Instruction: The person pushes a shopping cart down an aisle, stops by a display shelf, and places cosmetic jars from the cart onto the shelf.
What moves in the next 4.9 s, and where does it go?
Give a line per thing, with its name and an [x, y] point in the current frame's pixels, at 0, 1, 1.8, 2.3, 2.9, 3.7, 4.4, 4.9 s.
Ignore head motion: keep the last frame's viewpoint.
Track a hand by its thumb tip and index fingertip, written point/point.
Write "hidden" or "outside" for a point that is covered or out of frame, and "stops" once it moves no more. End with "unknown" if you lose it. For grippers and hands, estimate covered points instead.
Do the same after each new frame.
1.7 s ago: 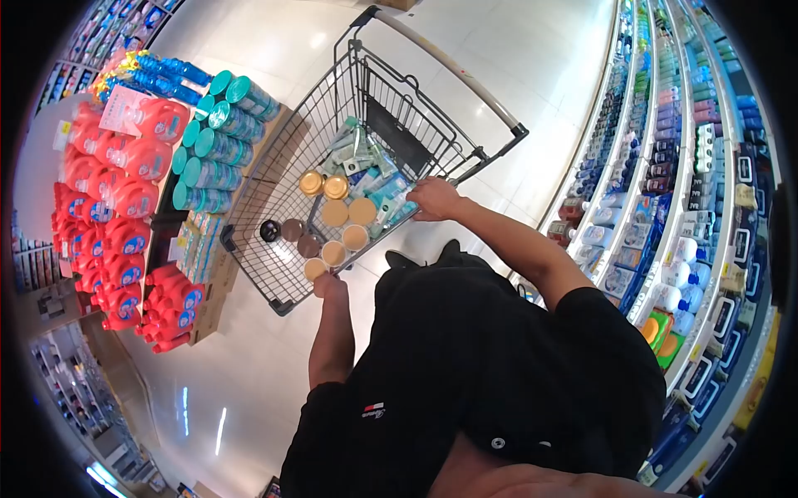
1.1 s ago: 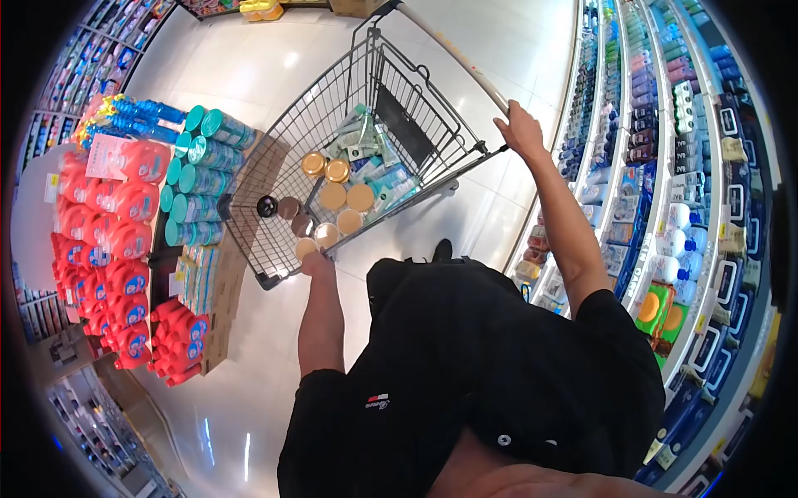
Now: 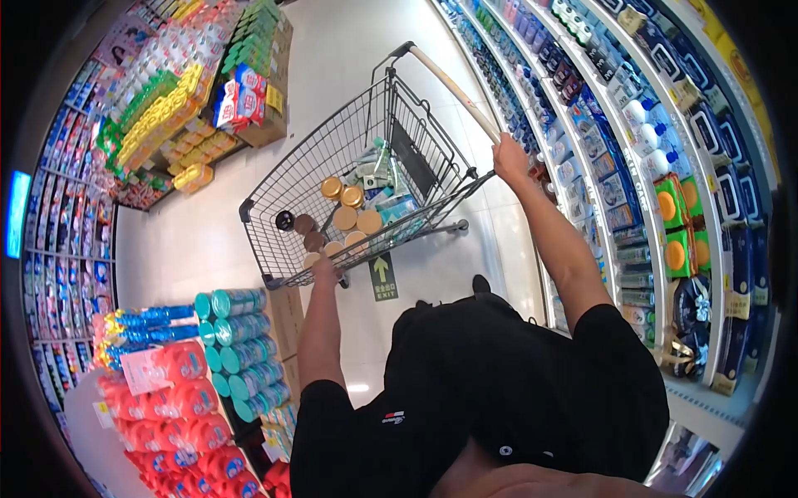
metal wire shopping cart: [368, 184] [408, 140] [441, 155] [449, 155] [455, 147] [457, 144] [465, 144] [476, 141]
left hand: [321, 247]/[331, 251] [438, 215]/[438, 216] [376, 239]/[376, 222] [366, 228]/[372, 215] [371, 212]/[369, 207] [366, 207]/[366, 208] [362, 204]/[364, 204] [363, 198]/[366, 198]
right hand: [494, 146]/[502, 142] [459, 216]/[472, 217] [550, 176]/[572, 161] [545, 182]/[555, 183] [547, 188]/[559, 183] [556, 195]/[555, 195] stops

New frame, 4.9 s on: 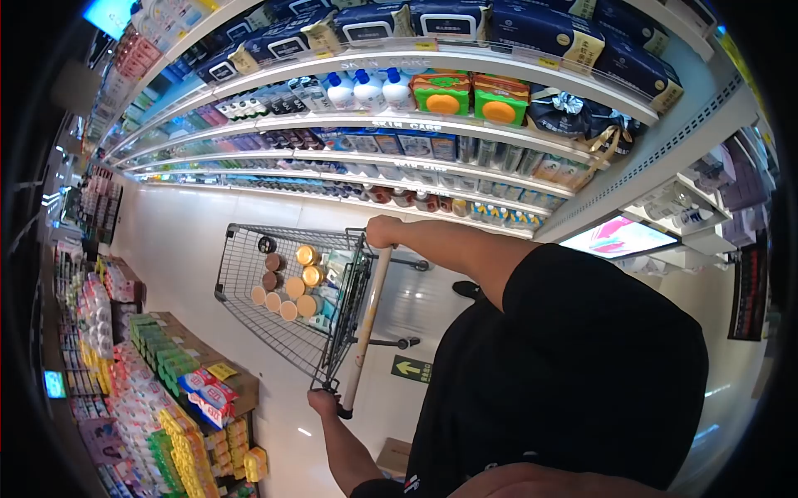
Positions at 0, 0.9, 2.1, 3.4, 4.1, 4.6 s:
metal wire shopping cart: [308, 293] [297, 286] [302, 281] [300, 291] [297, 290] [292, 283]
right hand: [378, 240]/[386, 245] [372, 233]/[373, 232] [355, 225]/[356, 226] stops

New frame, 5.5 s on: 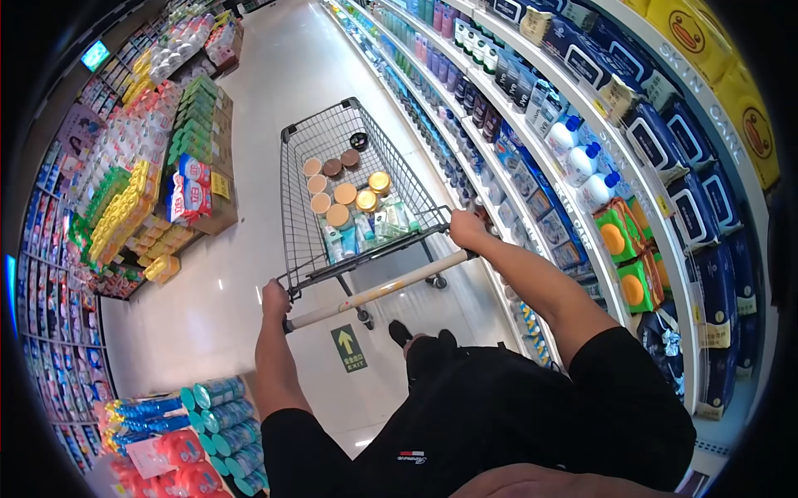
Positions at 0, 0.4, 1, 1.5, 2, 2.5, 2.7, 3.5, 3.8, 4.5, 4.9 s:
metal wire shopping cart: [355, 202] [351, 189] [338, 168] [326, 151] [323, 131] [321, 107] [319, 97] [312, 77] [309, 70] [303, 64] [302, 63]
left hand: [278, 290]/[283, 291] [275, 273]/[279, 275] [270, 242]/[274, 244] [267, 218]/[271, 220] [265, 194]/[267, 196] [262, 166]/[263, 167] [259, 157]/[259, 158] [252, 129]/[251, 132] [252, 121]/[251, 123] [254, 111]/[254, 113] [255, 108]/[254, 110]
right hand: [455, 227]/[457, 224] [451, 208]/[452, 209] [437, 184]/[439, 183] [426, 168]/[429, 163] [413, 144]/[418, 141] [396, 113]/[398, 115] [388, 104]/[390, 106] [367, 76]/[368, 80] [362, 69]/[364, 72] [358, 66]/[362, 66] [359, 64]/[362, 65]

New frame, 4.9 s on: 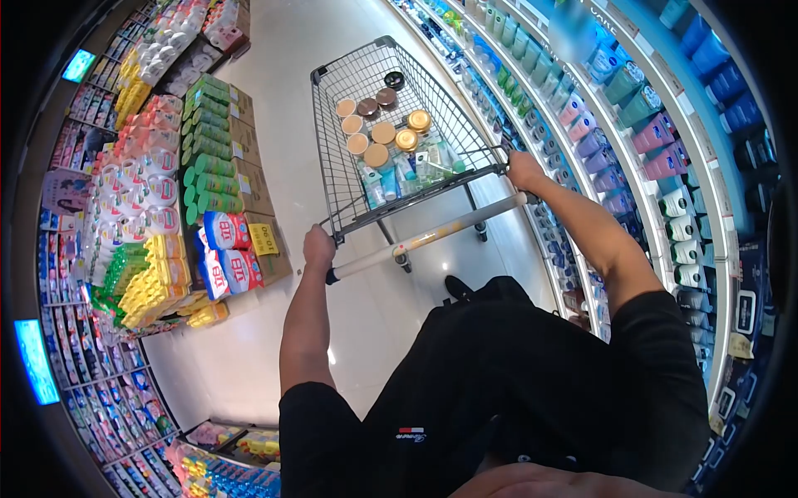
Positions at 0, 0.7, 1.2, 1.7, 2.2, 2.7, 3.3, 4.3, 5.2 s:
metal wire shopping cart: [399, 143] [385, 135] [375, 117] [358, 86] [340, 62] [331, 44] [318, 17] outside outside
left hand: [323, 235]/[321, 235] [316, 226]/[314, 225] [300, 199]/[301, 202] [285, 168]/[286, 170] [283, 147]/[279, 152] [268, 122]/[267, 126] [265, 68]/[263, 74] [266, 31]/[264, 37] [262, 9]/[259, 14]
right hand: [512, 168]/[513, 165] [500, 159]/[501, 157] [483, 132]/[484, 133] [450, 99]/[453, 102] [425, 60]/[428, 62] [400, 38]/[402, 42] [381, 17]/[385, 17] outside outside

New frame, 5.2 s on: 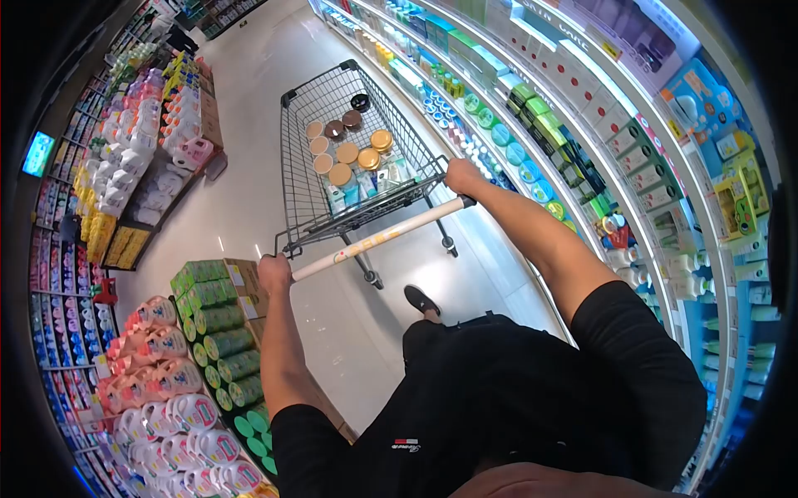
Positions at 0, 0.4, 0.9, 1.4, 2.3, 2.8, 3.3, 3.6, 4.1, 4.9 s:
metal wire shopping cart: [355, 162] [329, 131] [308, 100] [293, 72] [280, 53] [280, 40] [277, 31] [274, 25] [269, 18] [259, 14]
left hand: [279, 256]/[274, 262] [262, 210]/[260, 218] [249, 170]/[246, 179] [239, 139]/[237, 147] [230, 106]/[228, 112] [236, 81]/[233, 87] [234, 68]/[232, 74] [232, 62]/[229, 68] [225, 57]/[222, 63] [213, 46]/[211, 51]
right hand: [449, 178]/[455, 175] [423, 139]/[426, 141] [389, 101]/[394, 103] [364, 75]/[368, 77] [339, 48]/[342, 50] [335, 37]/[340, 38] [326, 26]/[330, 28] [320, 21]/[323, 23] [302, 15]/[305, 17] [274, 20]/[282, 20]

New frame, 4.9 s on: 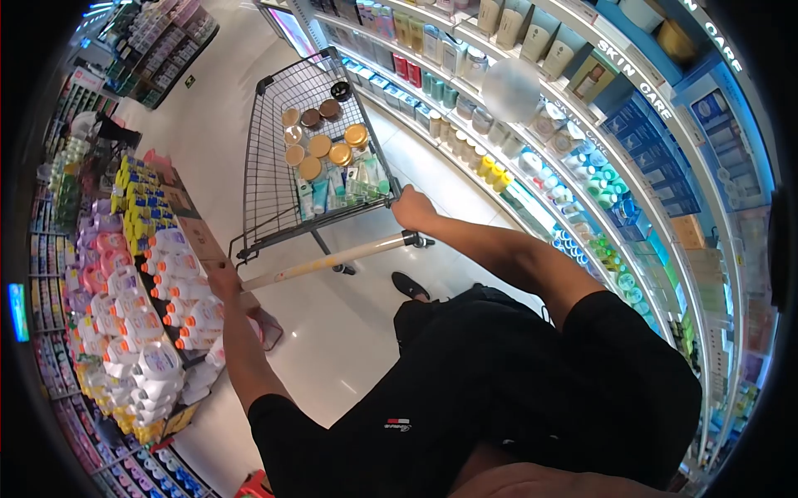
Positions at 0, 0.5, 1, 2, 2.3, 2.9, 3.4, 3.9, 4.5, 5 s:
metal wire shopping cart: [318, 162] [290, 140] [280, 128] [270, 111] [267, 108] [280, 96] [292, 79] [295, 71] [293, 82] [293, 82]
left hand: [228, 259]/[226, 265] [268, 167]/[257, 161] [296, 173]/[296, 163] [307, 94]/[300, 84] [324, 78]/[327, 70] [337, 74]/[343, 64] [346, 65]/[353, 57] [354, 62]/[357, 57] [349, 66]/[349, 61] [356, 84]/[366, 75]
right hand: [396, 203]/[408, 197] [323, 207]/[341, 199] [355, 213]/[360, 197] [466, 169]/[471, 175] [443, 160]/[445, 168] [423, 179]/[423, 188] [421, 164]/[422, 173] [395, 150]/[399, 161] [392, 141]/[397, 151] [393, 158]/[397, 169]

